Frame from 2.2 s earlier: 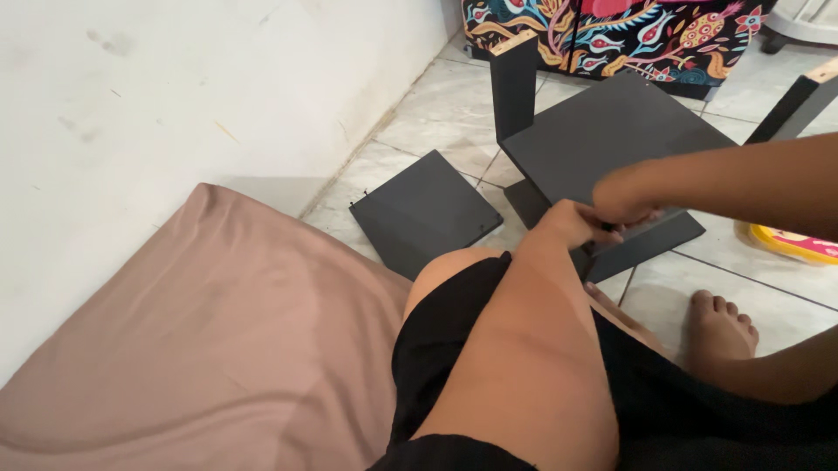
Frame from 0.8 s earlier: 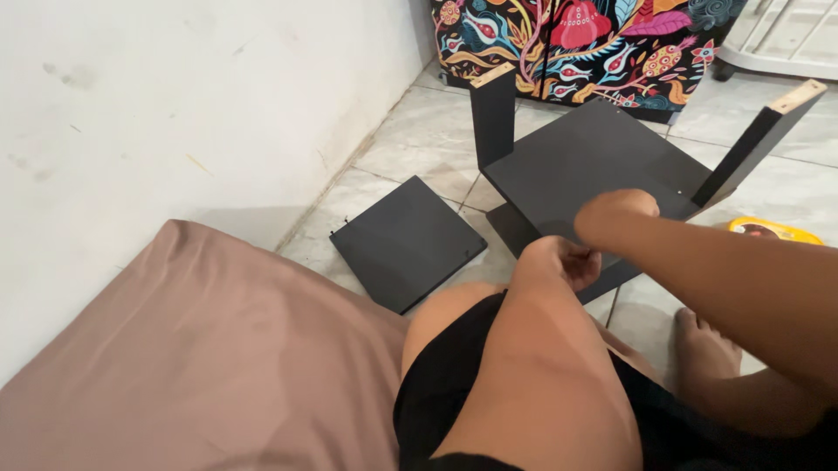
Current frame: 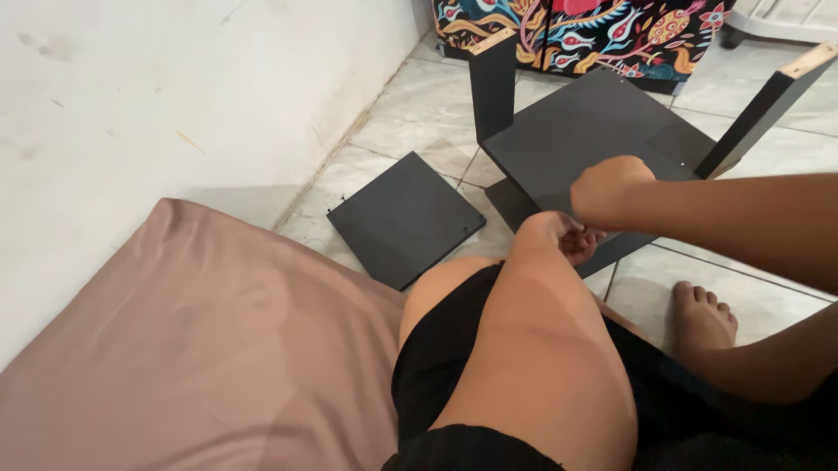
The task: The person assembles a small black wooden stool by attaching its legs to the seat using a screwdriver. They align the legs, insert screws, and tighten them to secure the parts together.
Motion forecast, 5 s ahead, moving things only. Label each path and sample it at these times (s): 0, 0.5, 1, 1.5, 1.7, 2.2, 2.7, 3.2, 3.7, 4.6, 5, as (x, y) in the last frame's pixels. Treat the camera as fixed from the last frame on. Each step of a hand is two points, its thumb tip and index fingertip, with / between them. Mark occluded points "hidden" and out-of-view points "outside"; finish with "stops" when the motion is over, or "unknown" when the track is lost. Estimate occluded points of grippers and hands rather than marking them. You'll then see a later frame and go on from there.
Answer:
black-handled screwdriver: (585, 232) (591, 232) (589, 229) (587, 226) (584, 229) (580, 218) stops
left hand: (577, 229)/(592, 232) (579, 232)/(587, 232) (580, 227)/(587, 233) (574, 229)/(586, 235) (572, 232)/(586, 236) (593, 240)/(590, 217) (593, 244)/(586, 222) (589, 240)/(581, 219) (593, 234)/(587, 211) (591, 238)/(582, 218) (595, 239)/(574, 222)
right hand: (601, 219)/(604, 214) (574, 216)/(616, 233) (571, 218)/(601, 222) (594, 204)/(611, 213) (598, 222)/(602, 220) (598, 233)/(604, 214) (593, 216)/(610, 213) (582, 223)/(601, 192) (590, 220)/(583, 211) (599, 227)/(582, 219) (584, 219)/(602, 215)

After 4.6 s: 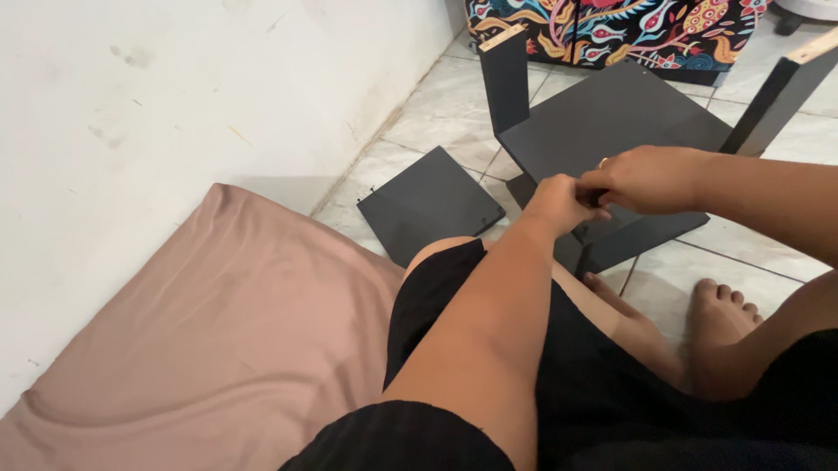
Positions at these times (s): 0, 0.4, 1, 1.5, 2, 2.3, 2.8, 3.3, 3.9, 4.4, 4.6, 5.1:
left hand: (603, 220)/(597, 201) (607, 220)/(589, 205) (605, 216)/(588, 200) (600, 220)/(585, 201) (608, 212)/(598, 193) (603, 214)/(590, 203) (603, 208)/(606, 192) (608, 216)/(604, 183) (613, 217)/(603, 193) (608, 215)/(588, 197) (609, 213)/(598, 191) (608, 202)/(596, 197)
right hand: (605, 205)/(591, 199) (594, 199)/(614, 197) (590, 195)/(617, 191) (607, 191)/(588, 182) (599, 201)/(590, 190) (594, 204)/(611, 184) (616, 188)/(597, 184) (604, 196)/(600, 184) (601, 198)/(597, 189) (593, 195)/(613, 184) (596, 193)/(591, 183) (593, 187)/(598, 180)

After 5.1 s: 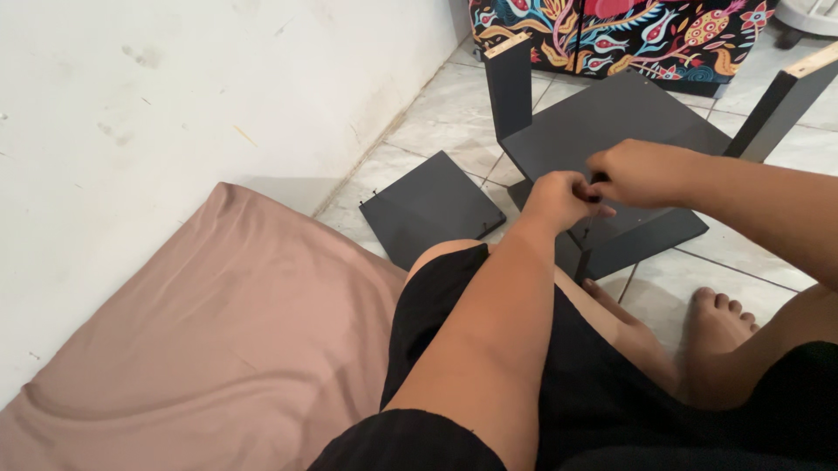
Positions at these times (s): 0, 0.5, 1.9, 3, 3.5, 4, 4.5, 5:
black wooden stool frame: (619, 135) (619, 135) (619, 135) (626, 128) (623, 132) (621, 136) (607, 147) (592, 146)
black-handled screwdriver: (596, 191) (596, 196) (601, 186) (716, 93) (717, 126) (741, 128) (711, 182) (716, 153)
left hand: (607, 206)/(595, 201) (605, 218)/(586, 203) (616, 213)/(591, 194) (510, 166)/(549, 198) (541, 163)/(543, 203) (530, 168)/(552, 194) (432, 190)/(472, 188) (575, 177)/(561, 205)
right hand: (592, 191)/(597, 184) (595, 191)/(615, 185) (614, 185)/(595, 190) (745, 88)/(709, 103) (761, 119)/(721, 131) (780, 117)/(760, 136) (747, 167)/(716, 192) (733, 142)/(723, 141)

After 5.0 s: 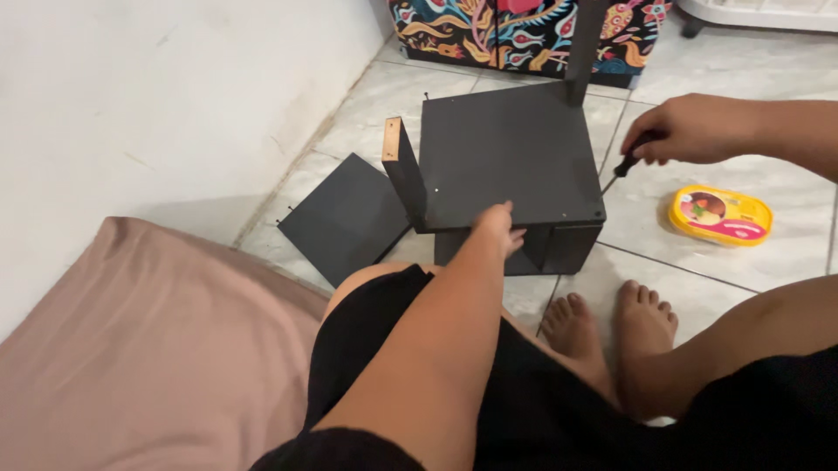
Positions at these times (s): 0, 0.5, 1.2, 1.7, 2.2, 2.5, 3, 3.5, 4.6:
black-handled screwdriver: (625, 166) (616, 190) (609, 194) (606, 199) (599, 205) (605, 203) (587, 209) (596, 203) (595, 206)
left hand: (498, 192)/(491, 219) (493, 200)/(457, 229) (526, 214)/(499, 195) (552, 232)/(571, 207) (596, 225)/(596, 203) (620, 217)/(607, 211) (615, 214)/(603, 207) (609, 203)/(604, 196) (621, 209)/(605, 198)
right hand: (638, 155)/(631, 153) (630, 188)/(615, 182) (619, 195)/(606, 188) (621, 193)/(599, 193) (622, 199)/(594, 209) (596, 180)/(647, 198) (595, 200)/(623, 203) (614, 195)/(626, 198) (607, 204)/(636, 206)

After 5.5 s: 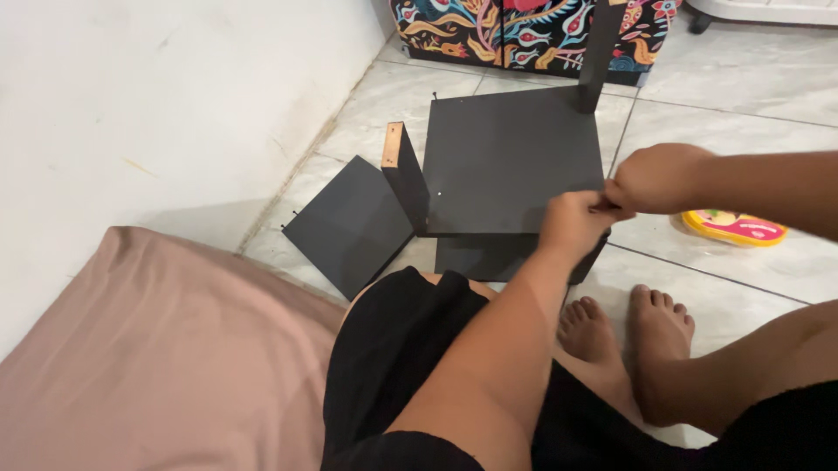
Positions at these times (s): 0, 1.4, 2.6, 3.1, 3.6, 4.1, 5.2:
left hand: (631, 215)/(616, 206) (624, 212)/(611, 209) (632, 204)/(612, 204) (620, 216)/(616, 203) (618, 215)/(601, 217) (624, 206)/(628, 213) (632, 208)/(624, 210)
right hand: (615, 205)/(643, 203) (603, 209)/(622, 199) (618, 187)/(645, 201) (615, 207)/(630, 187) (637, 192)/(641, 196) (618, 215)/(634, 193) (616, 207)/(627, 202)

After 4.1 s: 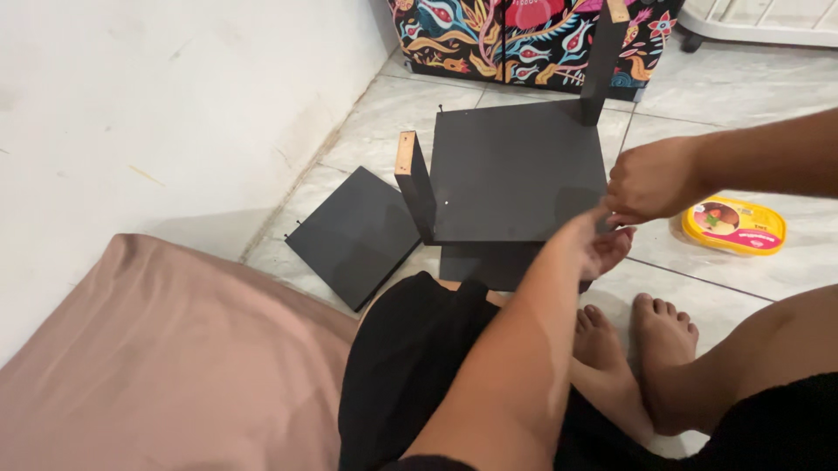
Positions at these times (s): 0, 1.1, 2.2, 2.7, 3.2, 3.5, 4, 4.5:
black-handled screwdriver: (611, 224) (609, 231) (620, 218) (631, 214) (623, 207) (610, 191) (608, 205) (618, 206)
left hand: (620, 218)/(625, 225) (627, 220)/(619, 222) (629, 220)/(631, 216) (631, 223)/(634, 221) (591, 216)/(605, 203) (626, 209)/(613, 202) (633, 215)/(622, 199) (628, 215)/(627, 204)
right hand: (616, 226)/(631, 206) (614, 219)/(624, 214) (627, 209)/(634, 204) (611, 191)/(654, 194) (627, 190)/(656, 195) (619, 200)/(616, 194) (592, 195)/(638, 202) (633, 209)/(633, 200)

